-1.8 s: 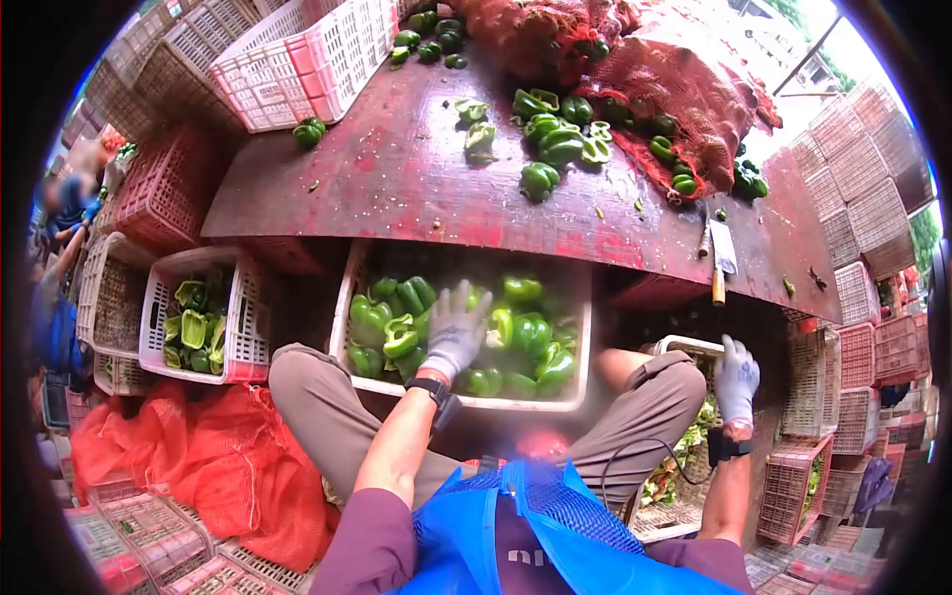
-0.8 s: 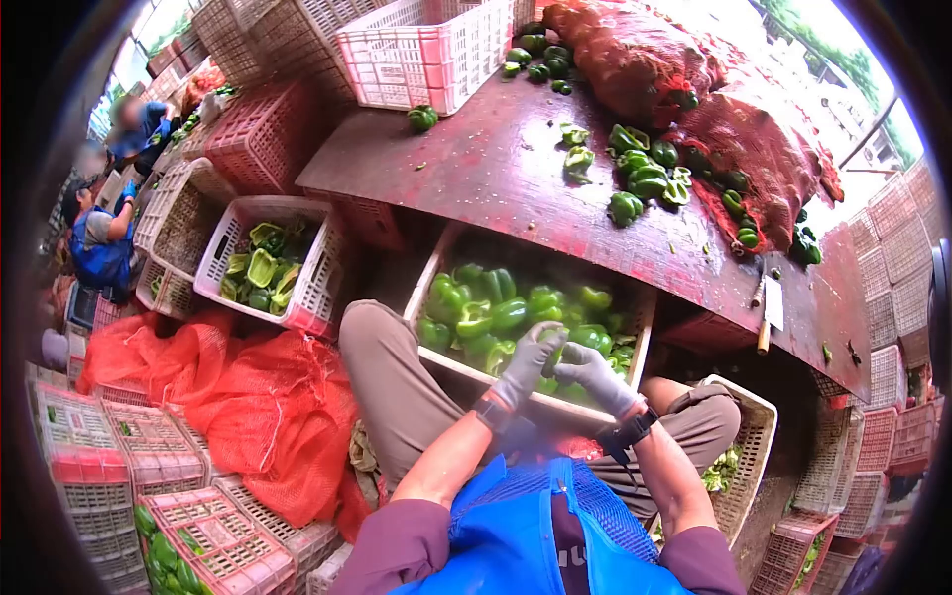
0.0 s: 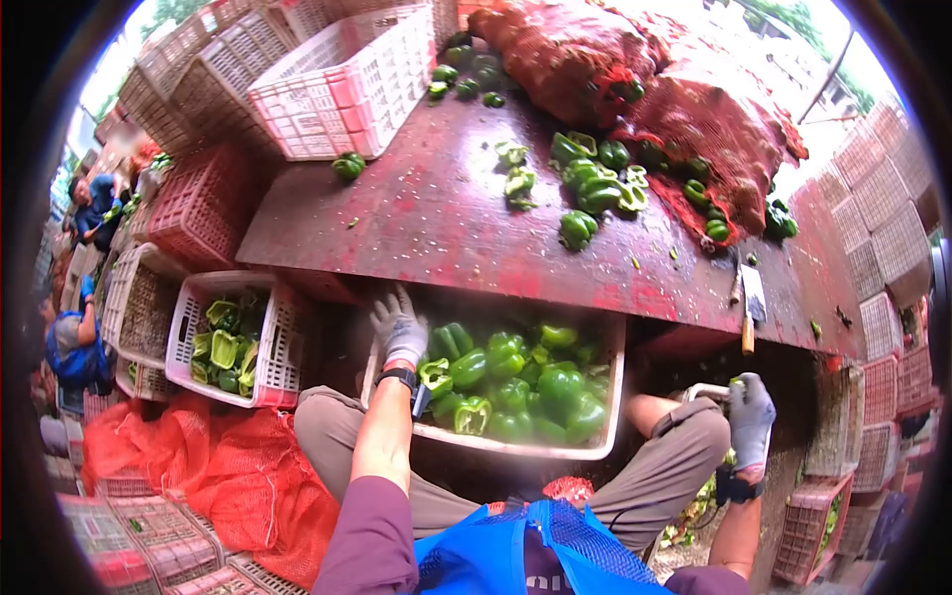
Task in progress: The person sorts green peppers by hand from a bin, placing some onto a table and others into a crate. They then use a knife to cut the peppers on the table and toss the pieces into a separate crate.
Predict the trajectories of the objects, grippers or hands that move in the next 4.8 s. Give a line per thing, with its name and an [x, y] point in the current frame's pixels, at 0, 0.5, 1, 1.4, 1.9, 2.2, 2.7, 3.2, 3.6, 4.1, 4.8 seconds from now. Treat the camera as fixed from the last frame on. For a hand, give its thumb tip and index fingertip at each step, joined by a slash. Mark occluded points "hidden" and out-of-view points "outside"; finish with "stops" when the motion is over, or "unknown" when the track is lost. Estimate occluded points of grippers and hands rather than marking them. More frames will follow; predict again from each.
green pepper half with stem: [577, 229] [577, 229] [577, 229] [577, 229] [576, 224] [499, 290] [451, 353] [474, 384] [480, 402] hidden hidden
left hand: [423, 317]/[400, 288] [401, 297]/[385, 283] [388, 347]/[386, 346] [382, 375]/[378, 373] [411, 344]/[399, 321] [448, 323]/[454, 312] [455, 358]/[440, 335] [469, 386]/[464, 362] [474, 400]/[478, 376] [432, 331]/[412, 301] [429, 329]/[403, 308]
right hand: [734, 388]/[740, 383] [653, 382]/[666, 354] [612, 375]/[621, 372] [610, 393]/[624, 384] [559, 231]/[579, 209] [523, 278]/[494, 274] [473, 369]/[462, 342] [480, 394]/[488, 389] [489, 399]/[493, 408] [744, 362]/[740, 362] [633, 254]/[617, 226]

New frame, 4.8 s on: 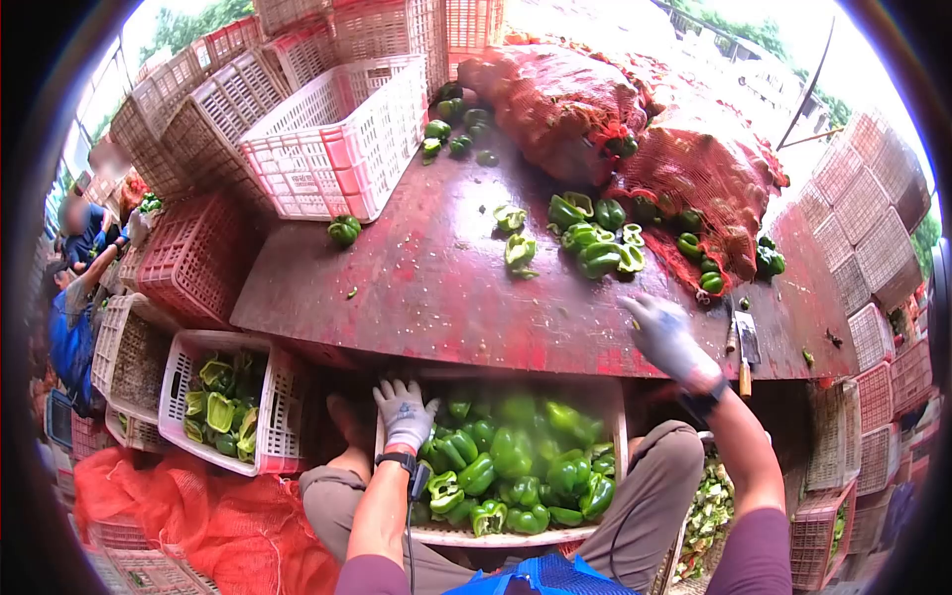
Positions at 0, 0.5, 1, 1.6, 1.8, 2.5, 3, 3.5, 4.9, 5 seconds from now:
pale cut pepper half: [519, 253] [512, 274] [475, 410] [466, 422] [430, 429] hidden hidden hidden hidden hidden
small cut pepper piece: [509, 219] [509, 219] [509, 219] [509, 219] [509, 219] [509, 219] [501, 216] [486, 371] hidden hidden
large green pepper half: [599, 259] [599, 259] [599, 259] [599, 259] [599, 259] [599, 259] [599, 259] [599, 259] [577, 238] [569, 240]
left hand: [436, 402]/[408, 380] [434, 405]/[407, 387] [449, 390]/[486, 393] [462, 425]/[462, 405] [443, 429]/[424, 408] [476, 427]/[457, 396] [471, 426]/[453, 400] [452, 416]/[438, 391] [442, 449]/[418, 418] [442, 448]/[417, 416]
right hand: [640, 326]/[624, 300] [520, 272]/[519, 263] [499, 431]/[477, 412] [483, 408]/[474, 404] [499, 405]/[486, 401] [662, 363]/[667, 335] [497, 229]/[499, 204] [489, 390]/[482, 353] [576, 243]/[577, 226] [569, 246]/[568, 229]

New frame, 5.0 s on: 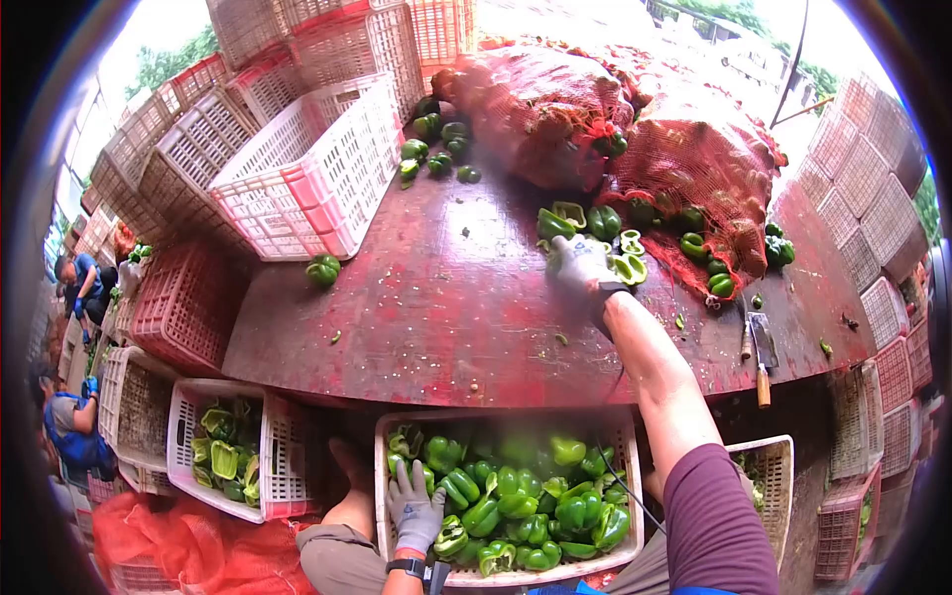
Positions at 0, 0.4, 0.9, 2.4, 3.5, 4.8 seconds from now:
large green pepper half: [561, 257] [481, 369] [428, 504] [481, 534] hidden hidden
pepper top with stem: hidden hidden hidden [439, 445] [424, 423] [443, 488]
left hand: [443, 491]/[414, 461] [449, 487]/[413, 460] [391, 510]/[419, 488] [462, 541]/[481, 528] [463, 562]/[429, 523] [416, 479]/[451, 468]
right hand: [560, 266]/[557, 246] [485, 362]/[487, 348] [464, 520]/[457, 487] [489, 528]/[468, 509] [422, 424]/[431, 420] [466, 494]/[469, 485]

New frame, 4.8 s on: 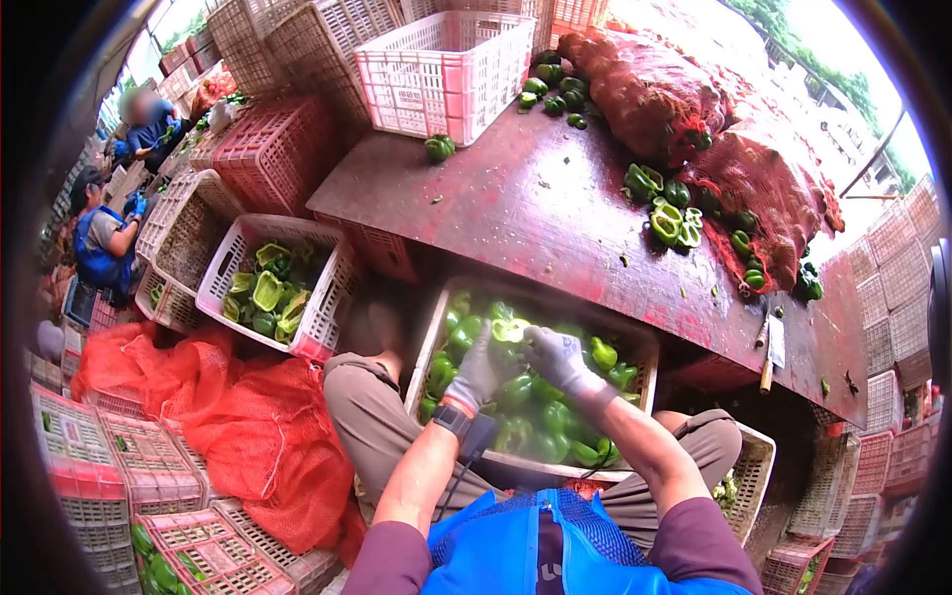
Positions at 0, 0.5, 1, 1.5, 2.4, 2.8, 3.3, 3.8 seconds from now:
hollow green pepper half: [665, 223] [665, 223] [665, 223] [665, 223] [665, 223] [663, 223] [553, 327] [549, 359]
pepper top with stem: [509, 330] [520, 363] [537, 384] [553, 382] hidden hidden hidden hidden
left hand: [484, 320]/[514, 324] [511, 336]/[525, 340] [525, 356]/[538, 369] [563, 363]/[551, 365] [528, 368]/[519, 334] [527, 365]/[518, 334] [523, 306]/[560, 309] [545, 341]/[557, 341]
right hand: [522, 347]/[527, 340] [518, 383]/[524, 364] [526, 402]/[525, 376] [551, 396]/[546, 387] [744, 336]/[752, 326] [654, 237]/[658, 228] [583, 362]/[569, 327] [564, 370]/[559, 342]

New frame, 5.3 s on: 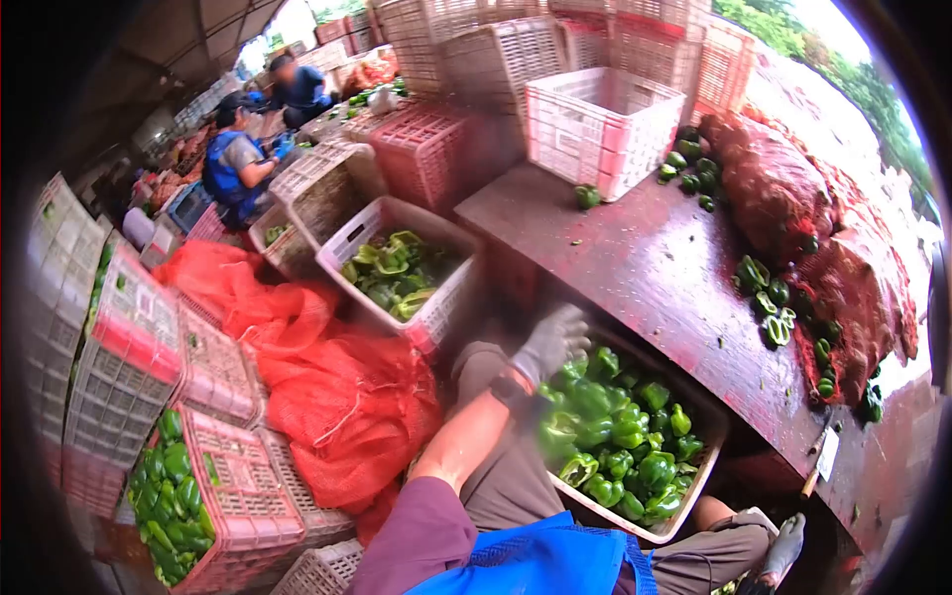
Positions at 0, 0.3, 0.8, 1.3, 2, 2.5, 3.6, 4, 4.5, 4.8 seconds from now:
hollow green pepper half: [775, 330] [775, 330] [775, 330] [741, 337] hidden hidden hidden hidden hidden hidden
green pepper half: [748, 277] [748, 277] [748, 277] [748, 277] [748, 277] [747, 271] [680, 340] [649, 353] [616, 389] [617, 394]
hollow green pepper half: [759, 271] [759, 271] [759, 271] [759, 271] [759, 271] [758, 267] [690, 318] stops
left hand: [569, 308]/[581, 315] [636, 371]/[640, 379] [638, 390]/[638, 399] [639, 389]/[642, 393] [600, 392]/[613, 392] [613, 388]/[620, 394] [632, 357]/[641, 367] [626, 345]/[643, 345] [612, 363]/[630, 370] [615, 368]/[633, 373]
right hand: [791, 521]/[798, 512] [746, 588]/[750, 581] [781, 356]/[787, 343] [756, 340]/[746, 333] [518, 282]/[512, 270] [751, 282]/[766, 264] [695, 354]/[696, 333] [661, 369]/[664, 361] [642, 427]/[643, 392] [629, 426]/[624, 408]

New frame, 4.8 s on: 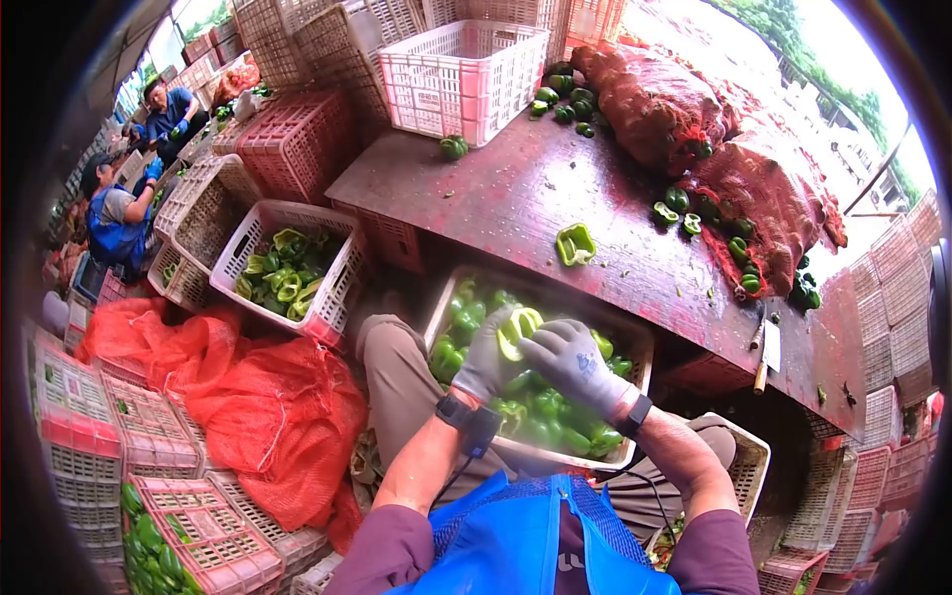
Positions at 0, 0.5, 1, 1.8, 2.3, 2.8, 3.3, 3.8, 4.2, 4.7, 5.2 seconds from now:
green pepper half: [518, 333] [503, 329] [464, 316] hidden hidden hidden hidden hidden hidden hidden hidden
hollow green pepper half: [576, 244] [576, 244] [576, 244] [573, 241] [526, 321] [527, 341] hidden hidden hidden hidden hidden
dark green pepper: [675, 199] [675, 199] [675, 199] [675, 199] [675, 199] [675, 199] [675, 199] [675, 199] [676, 193] [695, 217] [560, 317]
left hand: [505, 307]/[527, 309] [487, 306]/[496, 301] [478, 332]/[456, 303] [472, 335]/[449, 306] [503, 296]/[527, 304] [523, 340]/[517, 319] [503, 351]/[507, 319] [502, 326]/[485, 292] [502, 330]/[481, 295] [502, 328]/[484, 293] [569, 313]/[542, 289]
right hand: [535, 363]/[524, 346] [514, 325]/[511, 317] [756, 360]/[756, 360] [583, 255]/[572, 245] [536, 341]/[529, 327] [538, 342]/[537, 339] [752, 341]/[748, 332] [745, 375]/[752, 357] [665, 189]/[687, 183] [698, 212]/[698, 207] [585, 319]/[575, 298]

